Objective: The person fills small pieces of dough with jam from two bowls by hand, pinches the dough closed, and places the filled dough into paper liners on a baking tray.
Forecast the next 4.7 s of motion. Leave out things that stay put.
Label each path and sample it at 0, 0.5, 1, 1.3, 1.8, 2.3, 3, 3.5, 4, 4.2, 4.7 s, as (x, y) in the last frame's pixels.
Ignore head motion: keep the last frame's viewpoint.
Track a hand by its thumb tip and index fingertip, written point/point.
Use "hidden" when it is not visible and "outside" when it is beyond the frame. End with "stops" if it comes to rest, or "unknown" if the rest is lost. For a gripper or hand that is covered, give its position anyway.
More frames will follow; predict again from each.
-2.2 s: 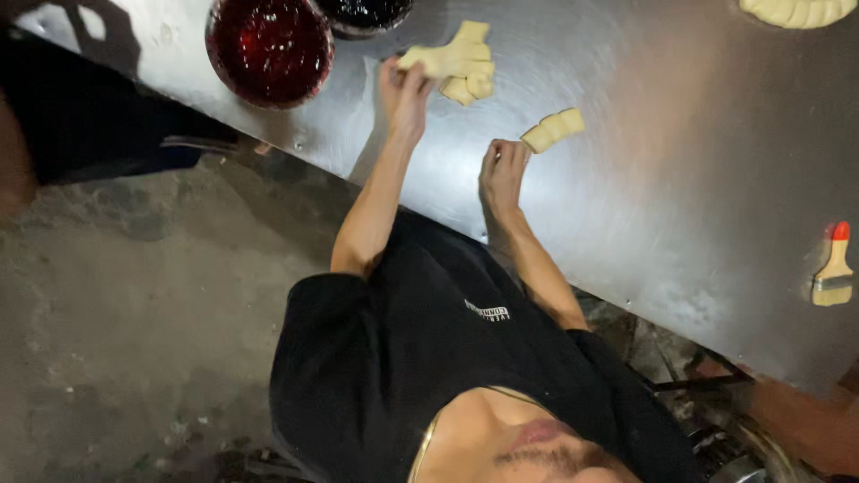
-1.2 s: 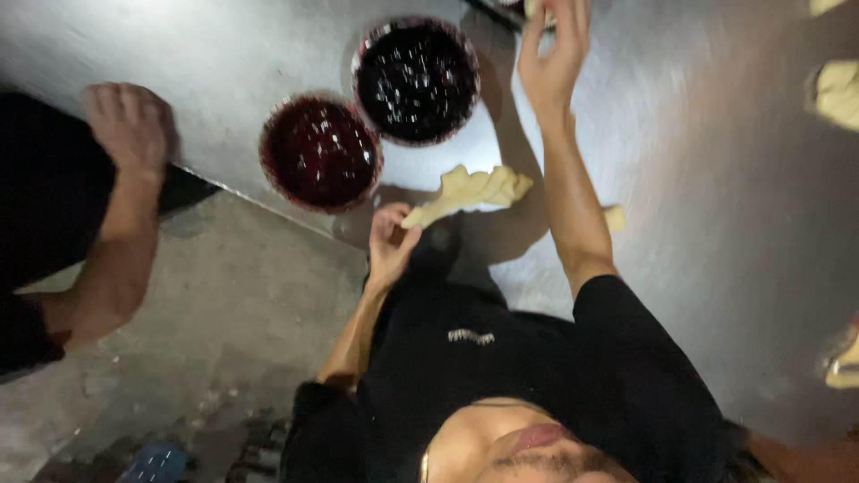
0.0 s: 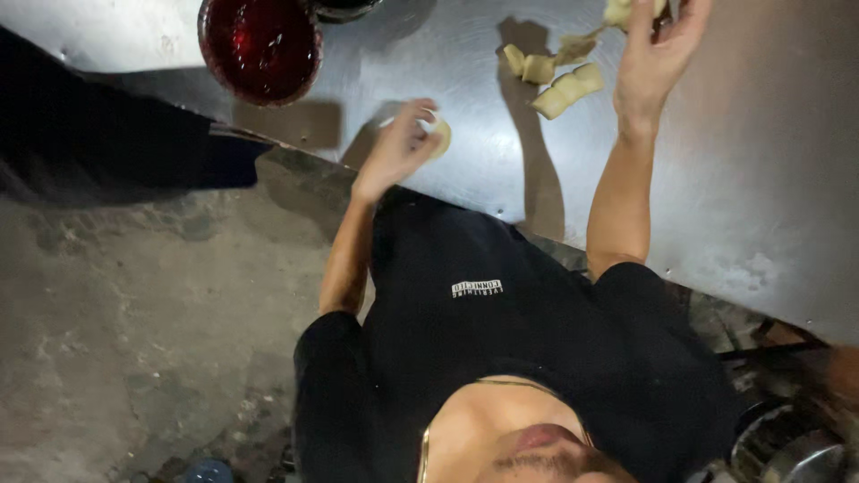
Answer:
clump of cut dough pieces: (628, 13) (552, 47) (505, 42) (626, 40) outside stops
small dough piece: (438, 134) (436, 121) (436, 121) (436, 121) (436, 121) (436, 121) (454, 154) (402, 96) outside outside (386, 76)
small dough piece: hidden hidden hidden outside outside (460, 19) stops
small dough piece: hidden hidden (524, 46) (524, 46) (513, 42) (505, 57) stops
left hand: (426, 134)/(417, 97) (541, 75)/(544, 27) (476, 15)/(463, 1) outside outside (414, 79)/(403, 65) (452, 153)/(455, 137) (403, 107)/(395, 91) (370, 50)/(335, 31) (364, 57)/(329, 34) (357, 63)/(373, 40)
right hand: outside outside (576, 52)/(581, 40) (640, 34)/(640, 29) (503, 66)/(506, 38) unknown

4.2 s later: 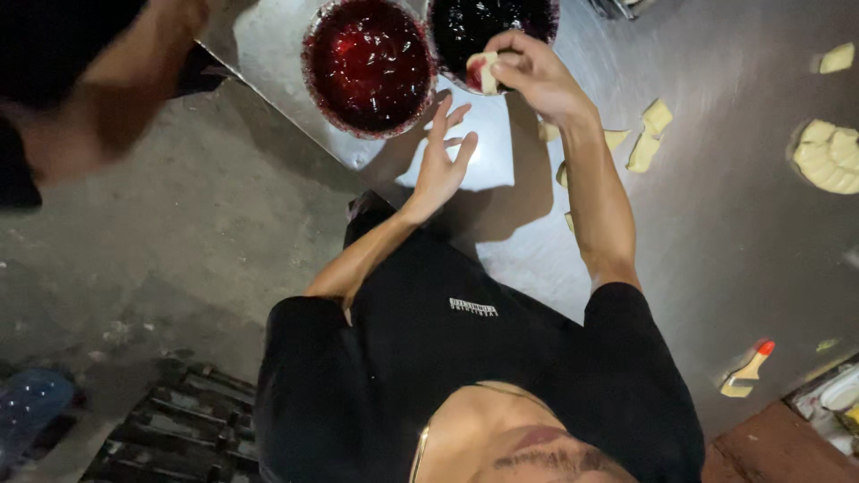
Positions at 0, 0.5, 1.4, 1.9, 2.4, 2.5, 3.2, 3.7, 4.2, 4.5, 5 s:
small dough piece: (483, 72) (516, 215) (528, 246) (545, 246) (522, 230) (530, 219) (603, 123) (679, 21) hidden hidden hidden
small dough piece: (548, 130) (548, 130) (548, 130) (548, 130) (548, 130) (548, 130) (562, 148) (487, 151) (500, 152) (501, 186) (476, 69)
left hand: (471, 138)/(448, 96) (484, 171)/(502, 152) (525, 212)/(527, 203) (537, 223)/(544, 212) (464, 223)/(466, 214) (487, 217)/(491, 205) (565, 155)/(568, 143) (483, 157)/(486, 143) (489, 162)/(490, 139) (498, 184)/(492, 170) (465, 137)/(455, 121)
right hand: (495, 74)/(489, 59) (539, 227)/(539, 200) (534, 232)/(540, 225) (544, 239)/(554, 234) (520, 217)/(524, 211) (508, 213)/(511, 209) (522, 229)/(534, 223) (655, 40)/(694, 20) (507, 167)/(511, 135) (522, 186)/(516, 167) (484, 82)/(482, 66)

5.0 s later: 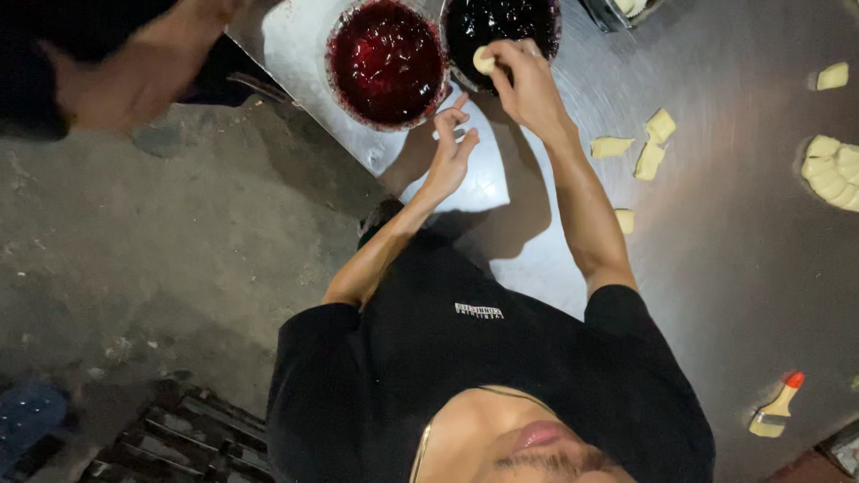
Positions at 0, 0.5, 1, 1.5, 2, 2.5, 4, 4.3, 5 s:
small dough piece: (485, 59) (490, 60) (515, 175) (531, 248) (529, 187) (519, 196) outside hidden hidden
small dough piece: (580, 178) (580, 178) (580, 178) (580, 178) (580, 178) (580, 178) (469, 120) (446, 106) (481, 183)
left hand: (474, 133)/(464, 117) (476, 127)/(462, 108) (482, 141)/(504, 120) (520, 258)/(539, 230) (523, 193)/(538, 175) (497, 196)/(504, 173) (463, 131)/(460, 109) (437, 118)/(433, 102) (468, 187)/(461, 176)
right hand: (492, 71)/(490, 55) (501, 58)/(494, 46) (548, 193)/(546, 169) (540, 242)/(545, 234) (537, 199)/(553, 182) (518, 221)/(517, 215) outside outside (495, 183)/(482, 163)

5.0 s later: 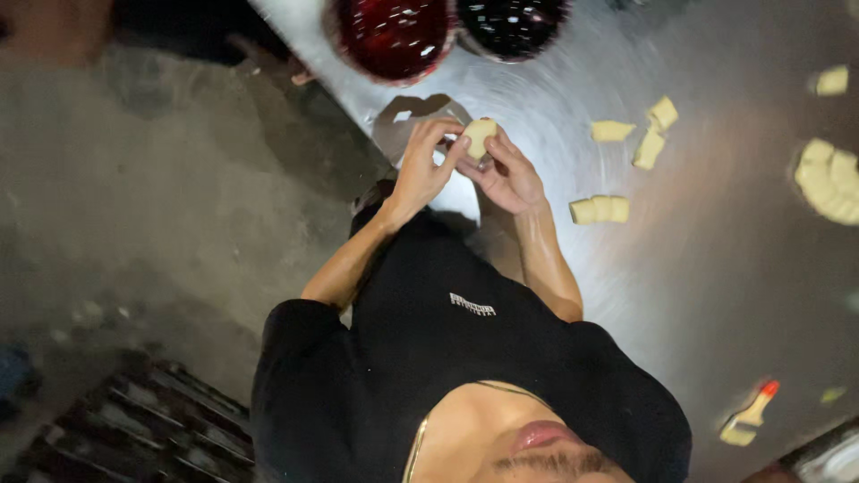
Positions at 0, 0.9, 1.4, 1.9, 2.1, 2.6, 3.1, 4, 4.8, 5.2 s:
small dough piece: (479, 137) (419, 96) (488, 191) (510, 163) (512, 140) (526, 154) (518, 177) hidden outside hidden
small dough piece: (612, 130) (612, 130) (612, 130) (612, 130) (612, 130) (612, 130) (612, 130) (615, 131) (469, 81) (522, 145)
left hand: (465, 143)/(460, 131) (388, 111)/(384, 82) (462, 172)/(479, 156) (485, 164)/(498, 123) (492, 155)/(515, 126) (526, 172)/(537, 145) (468, 181)/(468, 156) (612, 143)/(622, 130) (468, 110)/(465, 67) (510, 151)/(522, 131)
right hand: (494, 140)/(482, 120) (428, 86)/(415, 76) (514, 198)/(507, 178) (512, 187)/(518, 165) (513, 143)/(523, 129) (535, 166)/(539, 156) (513, 175)/(516, 170) (551, 166)/(561, 166) outside (516, 153)/(515, 132)

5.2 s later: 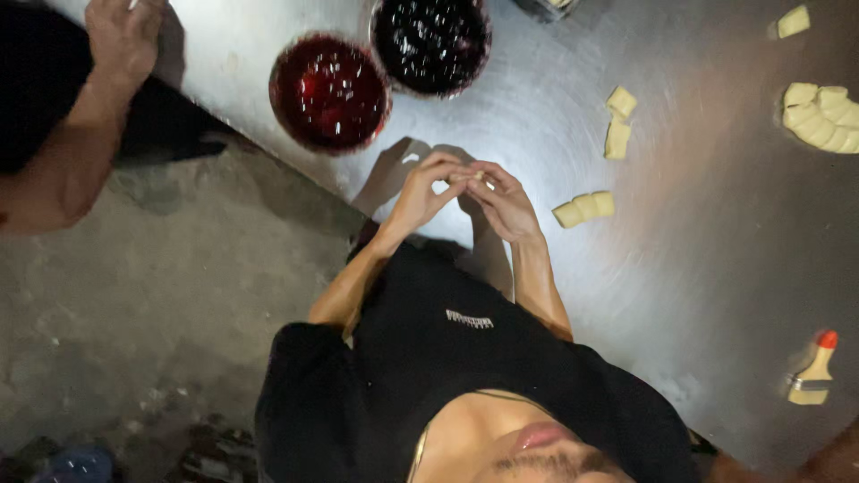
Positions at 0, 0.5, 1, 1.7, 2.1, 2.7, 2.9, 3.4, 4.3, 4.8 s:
small dough piece: (476, 176) (444, 119) (417, 68) (492, 193) (491, 184) (500, 164) (502, 175) (502, 200) (519, 187) (527, 180)
small dough piece: (566, 215) (566, 215) (566, 215) (566, 215) (566, 215) (566, 215) (566, 215) (566, 215) (585, 203) (425, 181)
left hand: (464, 185)/(471, 164) (431, 145)/(433, 130) (426, 126)/(425, 130) (459, 185)/(467, 160) (447, 182)/(455, 149) (492, 177)/(496, 148) (509, 190)/(505, 164) (456, 211)/(448, 182) (585, 199)/(596, 180) (432, 193)/(423, 174)
right hand: (472, 185)/(468, 164) (454, 124)/(447, 107) (421, 64)/(410, 53) (512, 188)/(500, 180) (508, 222)/(509, 183) (516, 184)/(520, 156) (518, 184)/(525, 173) (512, 202)/(514, 196) (483, 224)/(489, 217) (537, 179)/(533, 171)

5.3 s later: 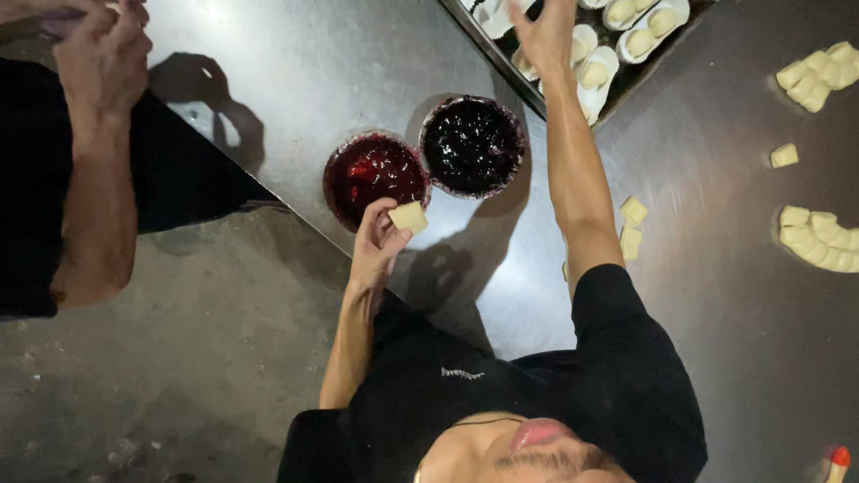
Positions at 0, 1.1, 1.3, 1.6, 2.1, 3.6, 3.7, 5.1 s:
small dough piece: (408, 217) (370, 224) (358, 207) (384, 238) (464, 314) hidden hidden hidden
small dough piece: (592, 303) (592, 303) (592, 303) (592, 303) (592, 303) (588, 288) (600, 300) (448, 250)
left hand: (413, 235)/(400, 206) (353, 260)/(348, 242) (355, 255)/(347, 234) (354, 259)/(342, 241) (420, 306)/(435, 273) (589, 292)/(592, 265) (602, 300)/(612, 287) (449, 262)/(442, 234)
right hand: (510, 2)/outside (381, 233)/(373, 223) (366, 218)/(358, 215) (395, 235)/(384, 228) (474, 342)/(480, 309) (490, 278)/(496, 272) (500, 286)/(507, 287) (530, 74)/(530, 67)

